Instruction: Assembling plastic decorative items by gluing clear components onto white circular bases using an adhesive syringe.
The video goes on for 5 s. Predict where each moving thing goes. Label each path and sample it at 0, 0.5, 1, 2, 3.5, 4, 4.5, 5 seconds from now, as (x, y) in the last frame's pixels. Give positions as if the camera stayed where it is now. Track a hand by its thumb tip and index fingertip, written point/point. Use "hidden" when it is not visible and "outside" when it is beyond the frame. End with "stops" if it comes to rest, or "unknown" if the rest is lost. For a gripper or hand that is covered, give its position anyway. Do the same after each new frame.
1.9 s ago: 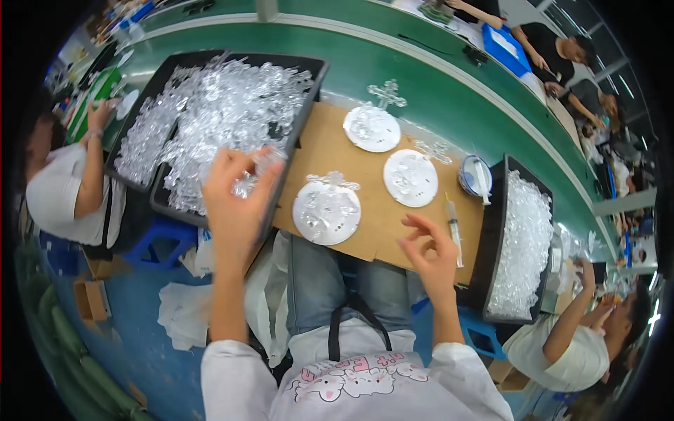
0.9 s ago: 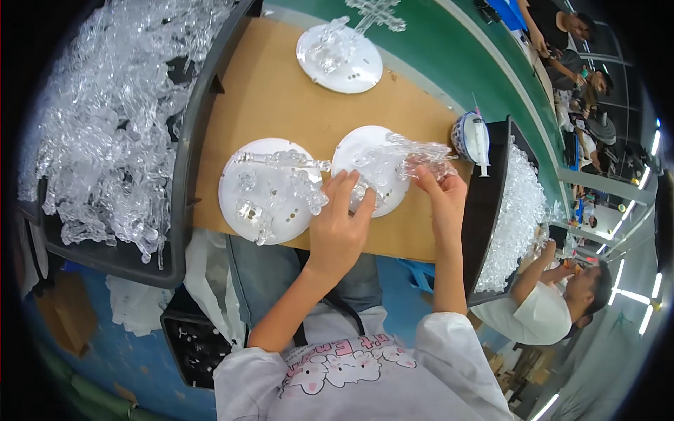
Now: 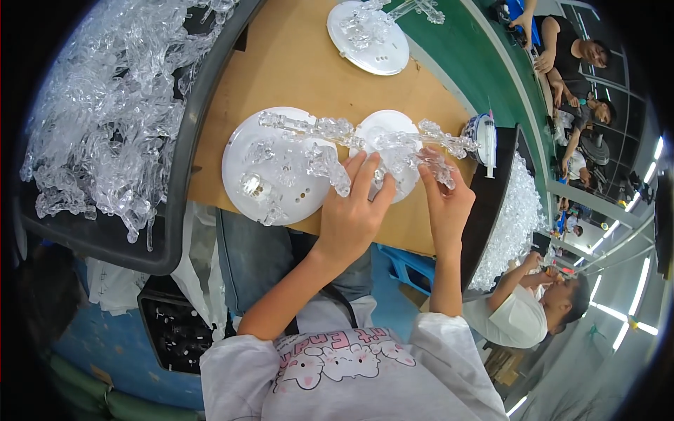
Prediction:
clear plastic figurine: (419, 160) (429, 164) (434, 165) (426, 159) (428, 153) (423, 160) (429, 164) (430, 155)
right hand: (424, 166)/(432, 149) (428, 168)/(433, 151) (442, 167)/(444, 152) (422, 164)/(428, 151) (433, 161)/(433, 147) (425, 166)/(428, 152) (438, 163)/(432, 155) (433, 165)/(435, 152)

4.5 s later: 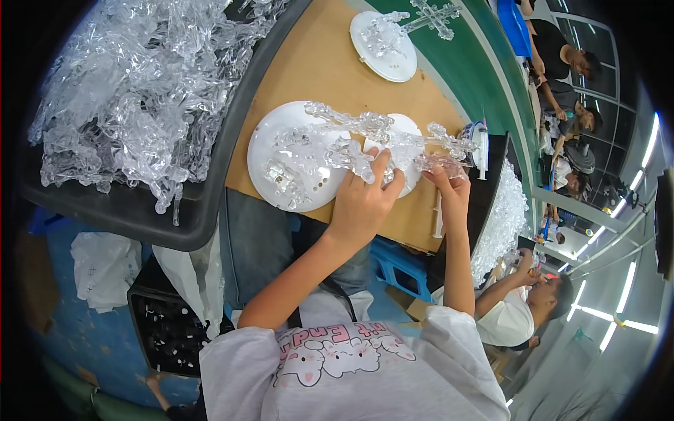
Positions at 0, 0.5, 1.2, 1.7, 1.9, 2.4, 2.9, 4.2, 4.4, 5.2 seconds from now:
white round base with clear cross: (383, 46) (383, 46) (383, 46) (383, 46) (383, 46) (383, 46) (383, 46) (384, 72) stops
clear plastic figurine: hidden hidden hidden hidden (223, 15) outside (490, 61) (421, 58) (415, 56) (422, 62)
left hand: (385, 184)/(396, 173) (386, 184)/(398, 173) (386, 183)/(394, 170) (217, 41)/(250, 13) (188, 32)/(211, 28) outside (463, 22)/outside (417, 46)/(409, 33) (418, 43)/(409, 33) (427, 45)/(416, 34)
right hand: (438, 164)/(431, 157) (433, 166)/(434, 155) (422, 164)/(427, 150) (468, 197)/(475, 180) (487, 200)/(493, 184) (511, 168)/(519, 145) (491, 65)/(476, 57) (415, 64)/(414, 57) (408, 68)/(411, 57) (415, 65)/(416, 63)

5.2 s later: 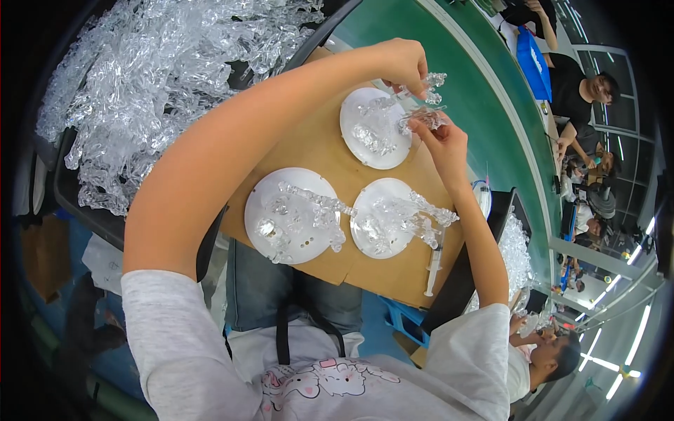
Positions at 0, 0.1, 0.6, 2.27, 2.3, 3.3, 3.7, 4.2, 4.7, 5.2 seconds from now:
white round base with clear cross: (376, 127) (376, 127) (372, 127) (344, 141) stops
white round base with clear cross: hidden hidden hidden (432, 161) (431, 160) (440, 165) (440, 165) (440, 165) (409, 140) (400, 141)
clear plastic figurine: (421, 118) (419, 116) (406, 118) hidden hidden hidden hidden hidden hidden hidden
clear plastic figurine: hidden hidden hidden hidden hidden (479, 137) (530, 175) (505, 188) (453, 161) (437, 137)
left hand: (421, 102)/(413, 90) (420, 104)/(412, 91) (411, 100)/(409, 87) (196, 129)/(218, 93) (193, 107)/(216, 76) (479, 151)/(490, 115) (522, 179)/(529, 159) (450, 147)/(477, 128) (433, 107)/(435, 101) (435, 105)/(438, 104)
right hand: (413, 122)/(416, 119) (410, 122)/(414, 117) (402, 132)/(407, 117) (461, 149)/(464, 140) (464, 151)/(466, 139) (490, 204)/(501, 161) (521, 189)/(501, 170) (509, 193)/(499, 178) (445, 166)/(448, 154) (434, 137)/(431, 136)

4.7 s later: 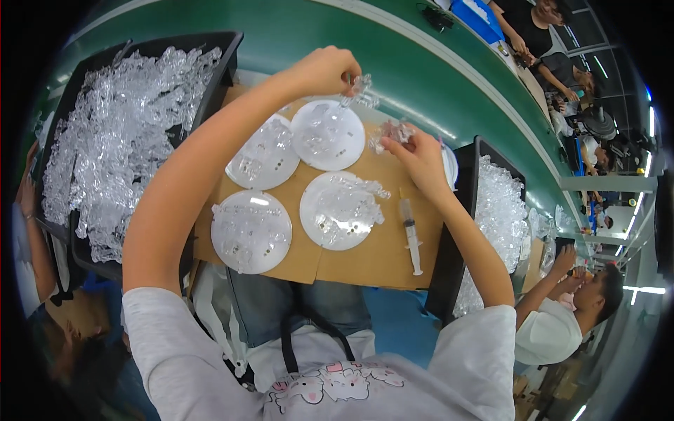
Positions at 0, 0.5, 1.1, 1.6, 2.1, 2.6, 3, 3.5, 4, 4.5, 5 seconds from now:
white round base with clear cross: (327, 134) (327, 138) (329, 137) (327, 139) (325, 140) (331, 135) (343, 128) stops
clear plastic figurine: (392, 135) (375, 119) (376, 120) (370, 120) (366, 122) hidden hidden hidden hidden hidden hidden
small clear plastic piece: hidden hidden hidden hidden hidden hidden hidden (512, 212) (372, 143) (361, 136) (362, 137)
left hand: (349, 94)/(350, 88) (356, 90)/(359, 88) (362, 91)/(362, 85) (360, 92)/(368, 82) (356, 85)/(369, 78) (339, 100)/(346, 85) (342, 96)/(339, 86) (336, 93)/(331, 84) (345, 97)/(341, 89) (342, 103)/(335, 81) (343, 98)/(339, 89)
right hand: (384, 143)/(386, 131) (369, 120)/(370, 120) (368, 123)/(373, 126) (365, 128)/(372, 122) (359, 130)/(365, 120) (431, 143)/(433, 123) (504, 230)/(508, 219) (517, 213)/(510, 195) (370, 141)/(377, 137) (357, 143)/(366, 135) (361, 142)/(368, 136)

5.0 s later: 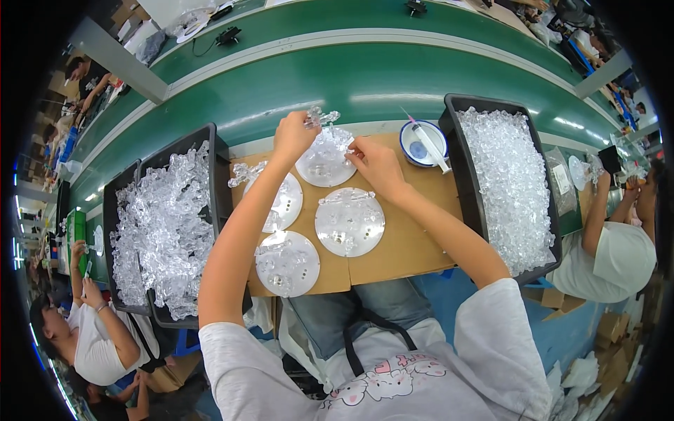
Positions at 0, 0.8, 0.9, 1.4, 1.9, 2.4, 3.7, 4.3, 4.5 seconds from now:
white round base with clear cross: (326, 157) (328, 157) (328, 157) (326, 157) (324, 158) (326, 155) (330, 157) (331, 156) (346, 153)
glue syringe with yellow needle: (430, 227) (430, 227) (430, 227) (430, 227) (426, 218) (423, 210) (388, 200) (388, 201) (395, 198)
right hand: (349, 156)/(353, 149) (354, 153)/(356, 148) (352, 155)/(354, 149) (350, 158)/(350, 151) (356, 165)/(345, 156) (435, 244)/(428, 221) (405, 218)/(393, 213) (410, 221)/(398, 217) (417, 221)/(404, 214)

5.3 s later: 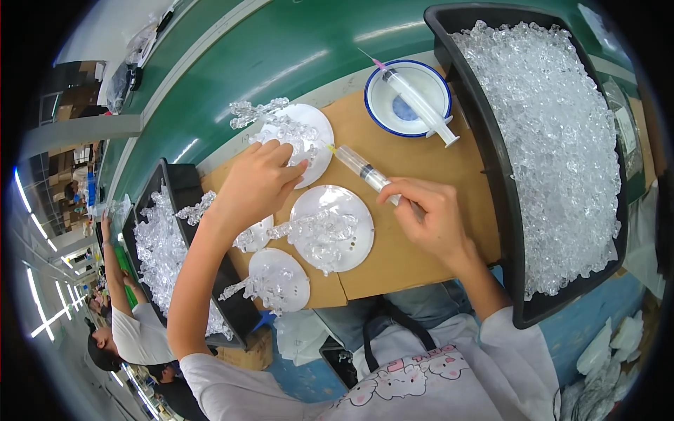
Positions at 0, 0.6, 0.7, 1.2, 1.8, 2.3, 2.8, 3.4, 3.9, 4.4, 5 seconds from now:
white round base with clear cross: (298, 143) (298, 146) (300, 146) (300, 146) (302, 145) (288, 150) (278, 87) (274, 57) stops
glue syringe with yellow needle: (371, 176) (368, 174) (367, 173) (366, 174) (382, 167) (414, 193) (418, 189) (432, 247) (413, 248) (411, 248) (427, 242)
left hand: (297, 177)/(301, 168) (286, 141)/(286, 126) (287, 140)/(286, 128) (288, 139)/(287, 127) (285, 138)/(290, 129) (252, 123)/(246, 79) (246, 60)/(246, 56) (311, 223)/(318, 188) (319, 241)/(332, 235) (320, 240)/(333, 234) (323, 236)/(333, 233)
right hand: (406, 200)/(388, 196) (399, 196)/(381, 192) (399, 196)/(382, 192) (396, 193)/(383, 192) (418, 195)/(402, 190) (427, 220)/(430, 216) (429, 215)/(434, 206) (445, 267)/(447, 259) (432, 270)/(430, 262) (430, 271)/(430, 264) (445, 269)/(445, 260)

